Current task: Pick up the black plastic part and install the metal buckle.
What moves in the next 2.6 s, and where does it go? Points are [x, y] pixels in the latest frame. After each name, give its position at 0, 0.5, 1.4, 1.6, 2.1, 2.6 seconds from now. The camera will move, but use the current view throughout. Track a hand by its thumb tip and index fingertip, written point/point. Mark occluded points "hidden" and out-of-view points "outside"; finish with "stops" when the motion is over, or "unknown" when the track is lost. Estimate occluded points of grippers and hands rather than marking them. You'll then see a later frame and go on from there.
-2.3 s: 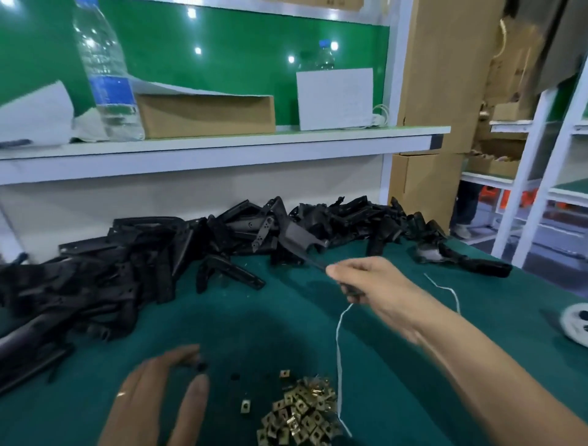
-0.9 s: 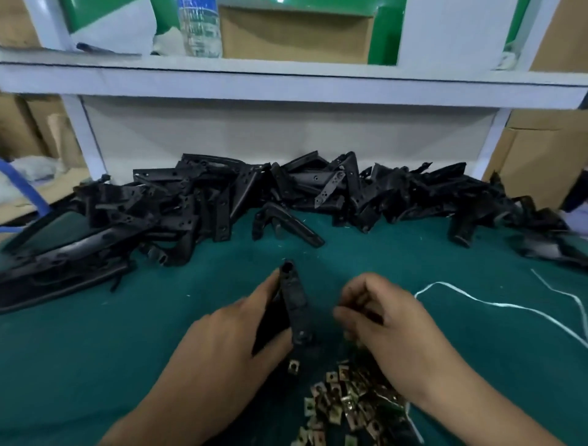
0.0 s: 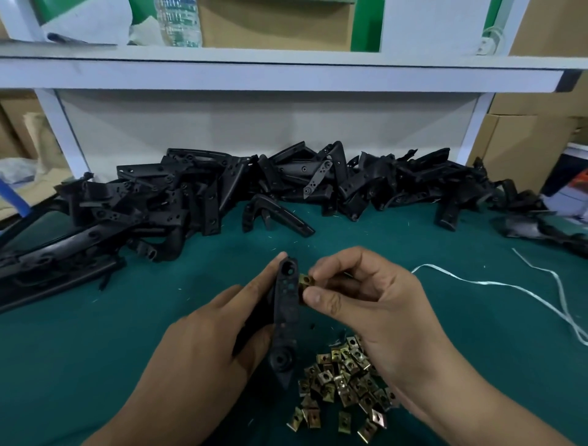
black plastic handle part: [283, 317] [281, 324] [290, 356] [257, 297] [231, 276] [264, 303]
brass metal buckle clip: [306, 280] [300, 296] [305, 323] [259, 262] [232, 246] [269, 271]
brass metal buckle clip: [288, 351] [288, 351] [288, 351] [288, 351] [291, 326] [294, 298]
left hand: [284, 336]/[292, 257] [274, 339]/[292, 261] [290, 359]/[310, 291] [269, 314]/[261, 252] [251, 296]/[240, 248] [260, 321]/[265, 245]
right hand: [306, 300]/[316, 278] [302, 313]/[311, 299] [305, 326]/[299, 293] [306, 294]/[297, 278] [285, 356]/[287, 345] [302, 304]/[289, 288]

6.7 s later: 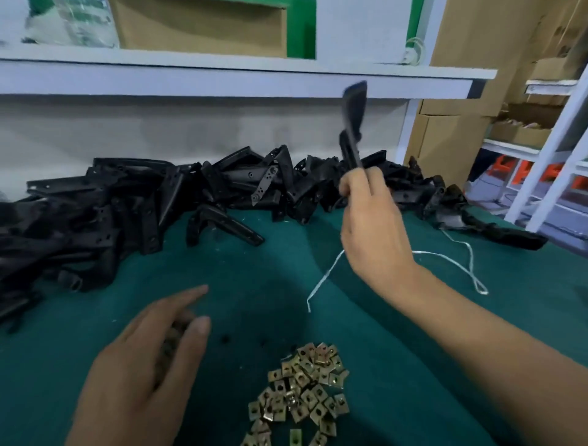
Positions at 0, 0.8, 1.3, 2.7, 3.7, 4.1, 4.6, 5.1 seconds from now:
black plastic handle part: [352, 133] [149, 301] [150, 300] [216, 325] [228, 330] [181, 296] [202, 309] [203, 311]
brass metal buckle clip: hidden hidden hidden hidden [244, 313] [193, 270] [212, 281] [216, 284]
brass metal buckle clip: hidden hidden hidden [262, 355] [262, 355] [245, 339] [240, 308] [235, 316]
left hand: [221, 315]/[220, 281] [145, 302]/[142, 270] [147, 303]/[150, 280] [217, 354]/[213, 284] [212, 348]/[214, 277] [185, 321]/[165, 265] [195, 332]/[181, 268] [197, 335]/[186, 271]
right hand: [359, 209]/[345, 193] [258, 396]/[259, 389] [265, 410]/[253, 382] [269, 302]/[263, 273] [251, 317]/[260, 295] [244, 337]/[244, 332] [244, 316]/[241, 311] [240, 323]/[231, 319]

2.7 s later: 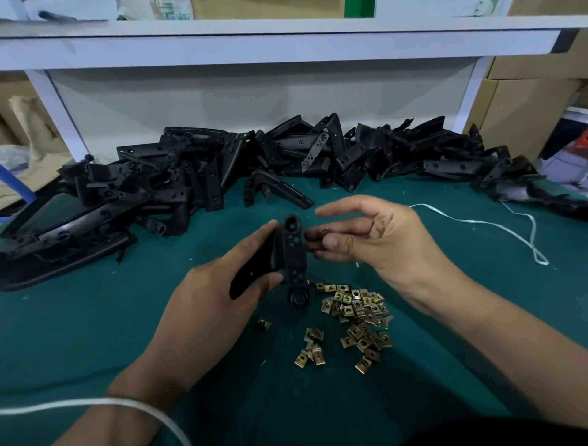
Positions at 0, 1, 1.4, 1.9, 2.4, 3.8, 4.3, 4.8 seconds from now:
black plastic handle part: [283, 257] [292, 264] [252, 235] [269, 246] [271, 248] [275, 240] [281, 240] [291, 237]
brass metal buckle clip: hidden [306, 250] [262, 214] [278, 224] [282, 226] [282, 216] [296, 217] [311, 228]
brass metal buckle clip: [320, 287] [320, 287] [299, 283] [299, 250] [297, 253] [297, 249] [309, 252] [352, 249]
left hand: [283, 282]/[281, 224] [278, 278]/[282, 218] [254, 256]/[241, 207] [263, 265]/[254, 210] [265, 267]/[258, 213] [273, 264]/[258, 208] [279, 263]/[261, 204] [288, 267]/[276, 207]
right hand: [327, 244]/[321, 220] [313, 252]/[319, 238] [300, 278]/[299, 276] [304, 255]/[302, 251] [303, 257]/[295, 253] [273, 252]/[313, 279] [283, 248]/[307, 248] [293, 231]/[320, 255]

